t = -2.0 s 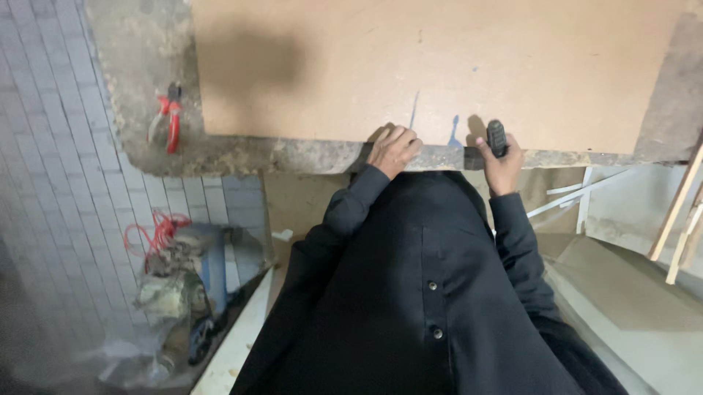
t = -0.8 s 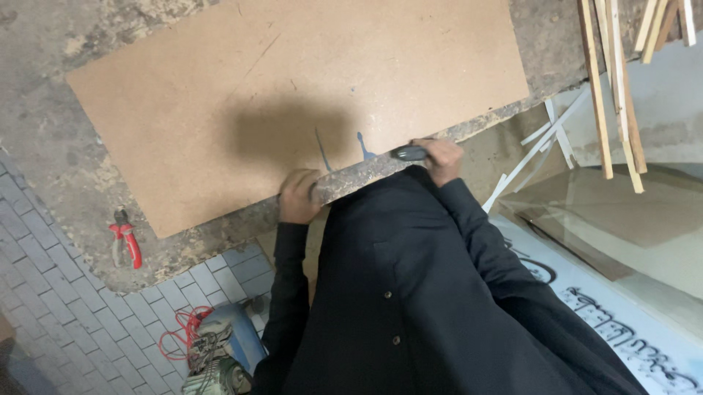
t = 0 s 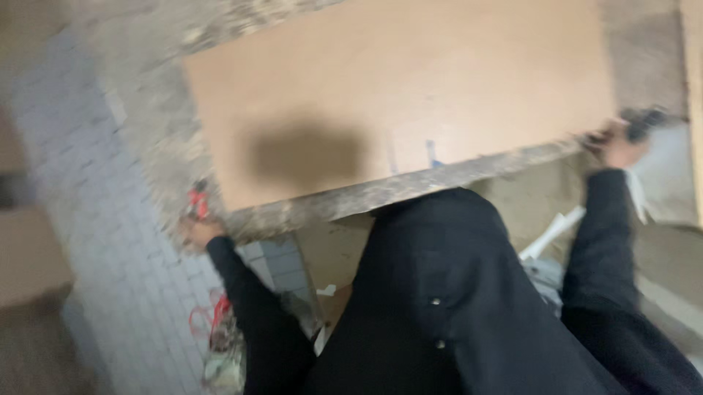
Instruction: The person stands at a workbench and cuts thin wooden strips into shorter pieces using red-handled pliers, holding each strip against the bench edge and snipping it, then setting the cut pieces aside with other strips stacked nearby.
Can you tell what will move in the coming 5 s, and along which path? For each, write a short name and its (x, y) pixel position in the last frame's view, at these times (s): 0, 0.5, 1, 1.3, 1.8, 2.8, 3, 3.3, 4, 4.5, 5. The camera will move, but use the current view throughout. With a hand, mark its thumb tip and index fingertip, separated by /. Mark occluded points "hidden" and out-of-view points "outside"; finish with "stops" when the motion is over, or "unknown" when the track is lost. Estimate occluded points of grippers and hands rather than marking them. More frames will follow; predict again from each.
red-handled cutting pliers: (198, 204) (192, 199) (208, 168) (209, 168) (223, 202) (403, 142) (402, 142) (401, 143) (400, 145) (400, 146) (460, 123)
black-handled screwdriver: (639, 123) (623, 121) (606, 119) (604, 115) (597, 127) (493, 105) (497, 101) (493, 106) (508, 111) (508, 112) (493, 109)
large brown fibreboard panel: (406, 88) (406, 88) (381, 84) (375, 82) (372, 116) (397, 90) stops
left hand: (203, 206)/(175, 200) (202, 197)/(170, 201) (218, 165)/(188, 166) (228, 165)/(193, 164) (239, 206)/(217, 211) (399, 163)/(375, 152) (398, 165)/(374, 153) (398, 168)/(374, 156) (399, 172)/(374, 160) (400, 177)/(375, 161) (445, 153)/(445, 138)
right hand: (620, 103)/(636, 103) (584, 106)/(603, 97) (576, 116)/(602, 103) (573, 108)/(597, 100) (579, 125)/(616, 114) (507, 106)/(503, 87) (509, 105)/(510, 85) (507, 107)/(510, 86) (522, 107)/(529, 85) (518, 109)/(529, 87) (510, 112)/(512, 87)

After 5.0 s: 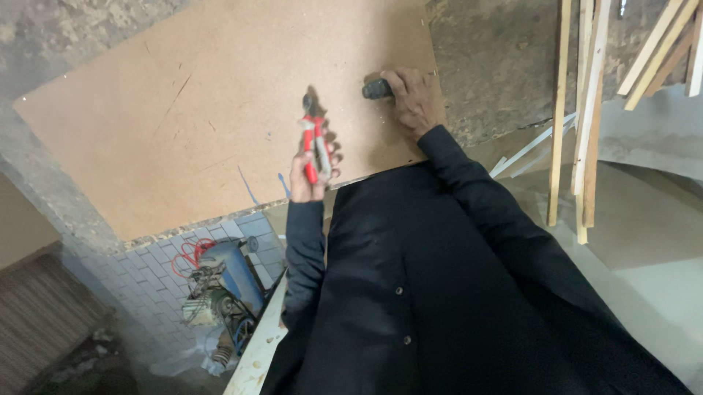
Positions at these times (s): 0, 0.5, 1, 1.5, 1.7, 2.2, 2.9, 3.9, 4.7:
red-handled cutting pliers: (313, 134) (354, 125) (334, 114) (251, 125) (234, 139) (258, 139) (315, 115) (309, 119) (314, 112)
black-handled screwdriver: (380, 89) (380, 91) (379, 89) (379, 91) (379, 89) (378, 89) (369, 102) (394, 145) (394, 145)
short thin wooden strip: hidden hidden hidden hidden hidden (438, 49) (438, 49) (434, 28) (451, 31)
left hand: (312, 157)/(321, 133) (359, 154)/(327, 123) (348, 145)/(326, 113) (302, 137)/(274, 122) (279, 146)/(246, 135) (313, 135)/(282, 124) (344, 140)/(315, 122) (337, 138)/(301, 120) (333, 142)/(329, 125)
right hand: (394, 95)/(386, 73) (387, 101)/(383, 76) (387, 103)/(384, 76) (385, 107)/(384, 75) (387, 100)/(384, 72) (396, 92)/(387, 72) (378, 101)/(367, 85) (444, 91)/(457, 82) (472, 79)/(476, 72)

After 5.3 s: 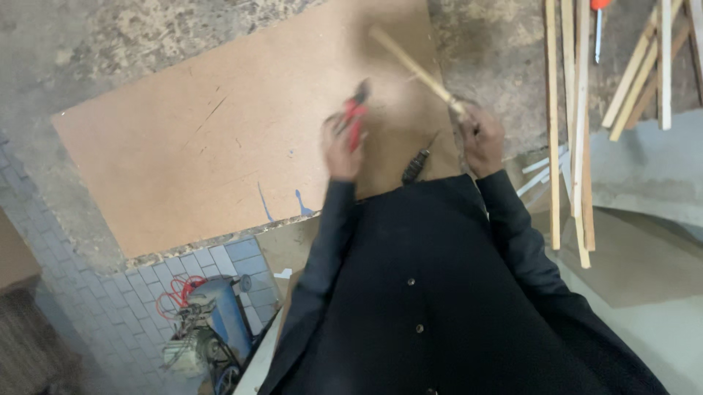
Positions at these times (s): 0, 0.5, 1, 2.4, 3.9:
red-handled cutting pliers: (354, 113) (279, 195) (356, 145) (354, 135) (362, 142)
short thin wooden strip: (420, 72) (359, 142) (381, 140) (379, 138) (373, 138)
left hand: (355, 130)/(344, 117) (280, 212)/(269, 203) (346, 158)/(347, 151) (346, 147)/(344, 145) (354, 152)/(348, 147)
right hand: (457, 116)/(461, 104) (403, 146)/(403, 138) stops

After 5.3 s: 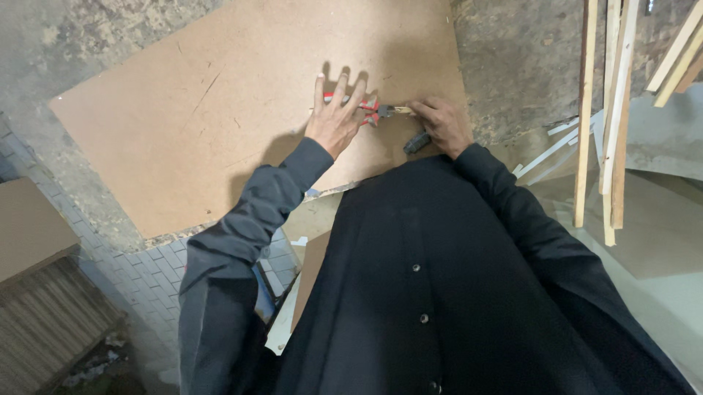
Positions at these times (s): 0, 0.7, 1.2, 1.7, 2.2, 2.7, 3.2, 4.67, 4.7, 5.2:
red-handled cutting pliers: (367, 110) (374, 109) (378, 117) (370, 106) (378, 109) (375, 108) (235, 205) (288, 125) stops
short thin wooden strip: (384, 110) (398, 109) (368, 106) (376, 107) (373, 104) (370, 98) (379, 93) (368, 108) (369, 103) (371, 103)
left hand: (358, 119)/(367, 99) (362, 114)/(358, 101) (365, 137)/(369, 125) (362, 119)/(358, 113) (366, 120)/(363, 108) (370, 142)/(376, 123) (257, 209)/(234, 199) (349, 115)/(347, 120) (355, 115)/(352, 122) (220, 187)/(201, 189)

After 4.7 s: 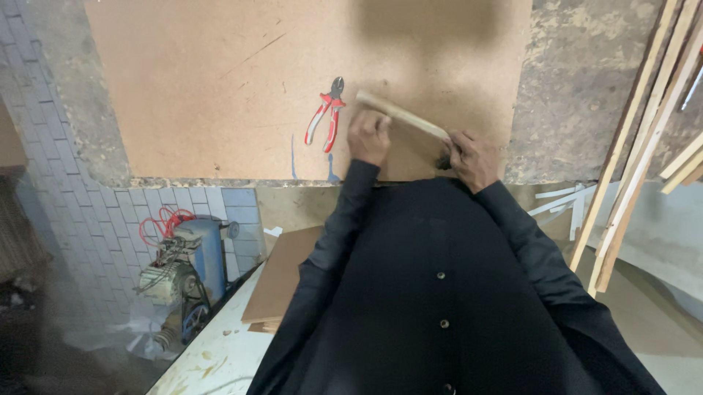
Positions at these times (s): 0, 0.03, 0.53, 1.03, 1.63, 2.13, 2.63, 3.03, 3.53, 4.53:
red-handled cutting pliers: (328, 110) (328, 110) (328, 110) (328, 110) (328, 110) (331, 105) (402, 117) (416, 126) (371, 100) (348, 97)
short thin wooden strip: (409, 118) (411, 114) (414, 114) (412, 112) (417, 109) (419, 107) (418, 107) (417, 107) (420, 108) (447, 80)
left hand: (390, 118)/(386, 122) (395, 120)/(390, 126) (241, 146)/(220, 143) (410, 118)/(399, 115) (354, 131)/(350, 125) (346, 124)/(320, 102) (395, 128)/(382, 100) (403, 138)/(391, 108) (390, 120)/(367, 96) (359, 109)/(339, 86)
right hand: (448, 137)/(448, 132) (448, 135)/(449, 133) (452, 135)/(454, 130) (450, 138)/(450, 126) (454, 134)/(454, 126) (458, 129)/(461, 125) (457, 131)/(454, 119) (455, 131)/(454, 119) (455, 131)/(454, 119) (481, 119)/(484, 107)

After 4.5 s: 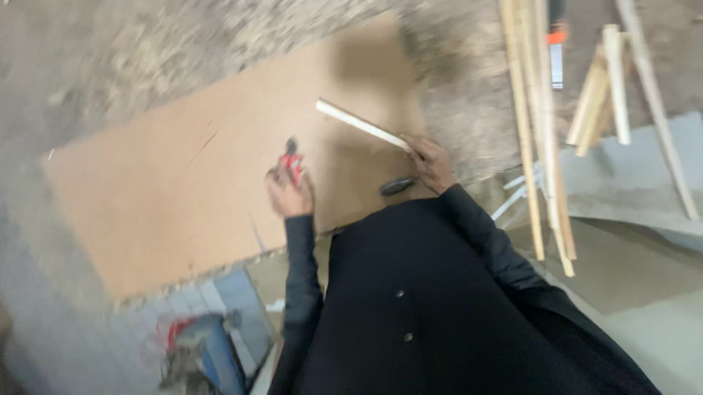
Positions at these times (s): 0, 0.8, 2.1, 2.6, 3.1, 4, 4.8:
red-handled cutting pliers: (290, 165) (284, 168) (287, 174) (294, 193) (292, 193) (317, 172) (333, 168)
black-handled screwdriver: (399, 185) (399, 185) (426, 78) (418, 72) stops
short thin wooden strip: (366, 126) (586, 82) stops
left hand: (305, 171)/(280, 158) (297, 176)/(271, 161) (301, 190)/(275, 172) (308, 206)/(284, 192) (306, 207)/(290, 198) (325, 190)/(314, 184) (340, 190)/(328, 176)
right hand: (409, 147)/(407, 137) (455, 121)/(469, 93) (405, 85)/(414, 65) (400, 82)/(403, 73) (399, 83)/(399, 66) (400, 87)/(403, 77) (399, 87)/(403, 75)

